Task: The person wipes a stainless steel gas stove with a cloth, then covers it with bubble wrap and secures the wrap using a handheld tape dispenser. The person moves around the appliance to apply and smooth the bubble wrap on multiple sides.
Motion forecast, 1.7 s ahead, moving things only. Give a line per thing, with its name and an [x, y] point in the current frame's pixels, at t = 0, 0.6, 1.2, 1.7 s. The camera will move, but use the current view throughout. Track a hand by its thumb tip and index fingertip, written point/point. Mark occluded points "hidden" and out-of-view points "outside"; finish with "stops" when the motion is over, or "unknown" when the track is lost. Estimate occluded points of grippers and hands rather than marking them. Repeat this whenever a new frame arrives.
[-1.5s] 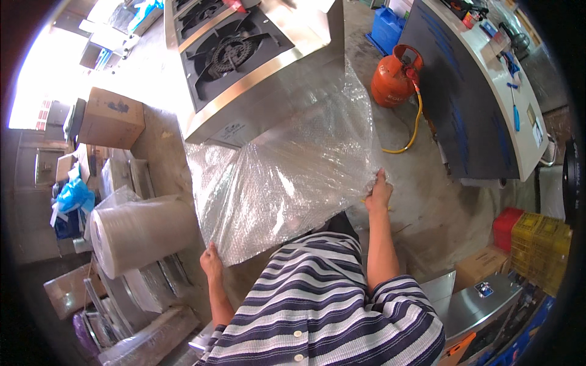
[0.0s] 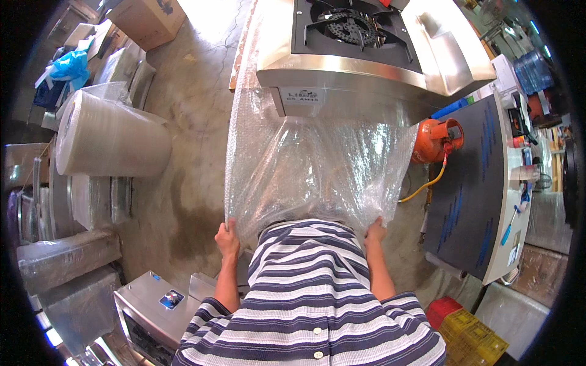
clear bubble wrap sheet: [311, 172] [327, 180] [316, 63] [334, 93]
left hand: [231, 218]/[230, 231] [206, 220]/[204, 219] [182, 117]/[144, 119] [365, 40]/[361, 36]
right hand: [381, 217]/[374, 227] [439, 201]/[429, 199] [451, 81]/[439, 75] [465, 63]/[448, 70]

